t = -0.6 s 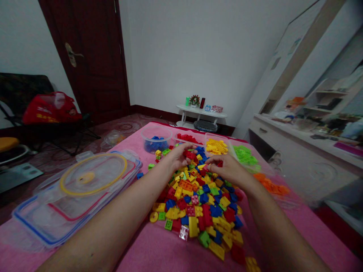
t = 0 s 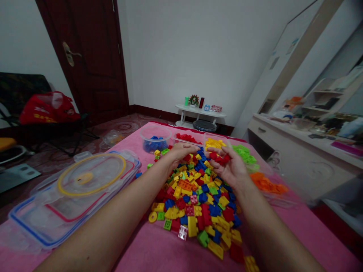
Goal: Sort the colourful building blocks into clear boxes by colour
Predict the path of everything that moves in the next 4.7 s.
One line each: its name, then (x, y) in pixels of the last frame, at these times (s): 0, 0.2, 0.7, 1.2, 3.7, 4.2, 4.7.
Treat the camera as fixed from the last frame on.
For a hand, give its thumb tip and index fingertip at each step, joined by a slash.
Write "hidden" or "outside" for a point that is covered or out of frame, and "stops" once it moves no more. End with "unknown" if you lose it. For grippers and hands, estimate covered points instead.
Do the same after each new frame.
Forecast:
handful of red blocks: (220, 159) (219, 158) (217, 157) (203, 169) hidden hidden hidden
left hand: (201, 148)/(200, 149) (199, 149)/(200, 150) (199, 141)/(205, 157) (206, 151)/(211, 161) unknown
right hand: (219, 149)/(209, 150) (204, 167)/(201, 162) (206, 157)/(207, 157) (226, 142)/(204, 145) (166, 172)/(170, 171) (161, 161)/(157, 160) (151, 167)/(148, 166)

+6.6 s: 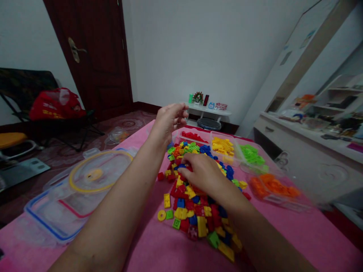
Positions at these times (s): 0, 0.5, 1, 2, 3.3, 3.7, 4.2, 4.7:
handful of blue blocks: hidden hidden hidden (193, 146) hidden (208, 161) (183, 130) hidden
left hand: (186, 104)/(188, 108) (194, 168)/(195, 167) (192, 174)/(200, 167) (199, 138)/(201, 141) unknown
right hand: (181, 169)/(183, 167) (213, 164)/(209, 158) (212, 161)/(208, 156) (211, 166)/(207, 160) (219, 152)/(219, 147) (219, 145)/(216, 139) (227, 140)/(223, 139) (221, 147)/(217, 146)

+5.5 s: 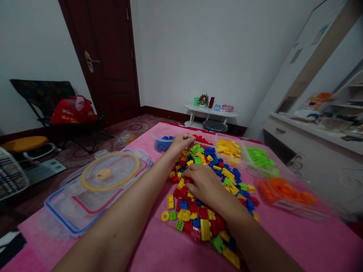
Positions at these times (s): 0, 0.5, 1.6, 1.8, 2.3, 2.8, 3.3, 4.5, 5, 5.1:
handful of red blocks: hidden (213, 153) (192, 147) (189, 145) (191, 147) (193, 148) (194, 148) hidden hidden hidden
left hand: (195, 140)/(196, 140) (208, 136)/(215, 150) (198, 136)/(201, 141) (193, 134)/(196, 137) (194, 134)/(199, 139) (195, 137)/(201, 142) (198, 138)/(202, 142) (225, 141)/(221, 142) outside outside
right hand: (188, 182)/(183, 178) (212, 153)/(209, 144) (204, 162)/(198, 159) (196, 174)/(183, 170) (200, 173)/(191, 173) (200, 175)/(194, 177) (206, 179)/(201, 177) (284, 128)/(277, 123) (277, 247)/(265, 208) unknown

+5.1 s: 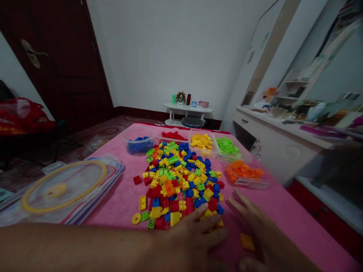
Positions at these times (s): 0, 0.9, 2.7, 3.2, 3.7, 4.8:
left hand: outside/(234, 270) (172, 142)/(174, 141) (153, 132)/(160, 130) (161, 137)/(168, 137) (170, 155)/(174, 154) (167, 148)/(165, 147)

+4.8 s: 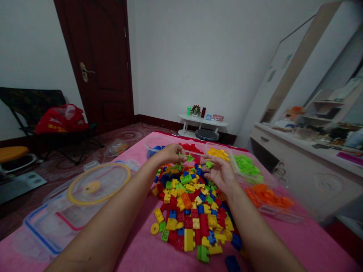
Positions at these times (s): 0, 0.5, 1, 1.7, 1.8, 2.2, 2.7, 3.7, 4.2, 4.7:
handful of green blocks: (209, 165) (203, 160) (213, 165) hidden hidden hidden hidden hidden hidden hidden
small orange block: hidden hidden hidden hidden hidden hidden hidden (206, 164) (214, 169) hidden
left hand: (188, 160)/(185, 159) (195, 145)/(196, 147) (209, 161)/(213, 155) (195, 150)/(196, 152) (193, 152)/(194, 152) (178, 165)/(179, 163) (175, 170)/(181, 163) (204, 154)/(205, 155) (212, 164)/(215, 161) (206, 166)/(210, 164)
right hand: (208, 160)/(203, 157) (205, 157)/(202, 161) (215, 151)/(210, 155) unknown

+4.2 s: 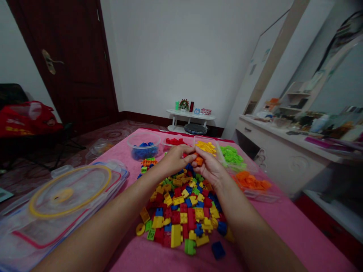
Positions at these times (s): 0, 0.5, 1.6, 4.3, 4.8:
left hand: (197, 156)/(200, 154) (192, 160)/(196, 157) (187, 170)/(191, 168) unknown

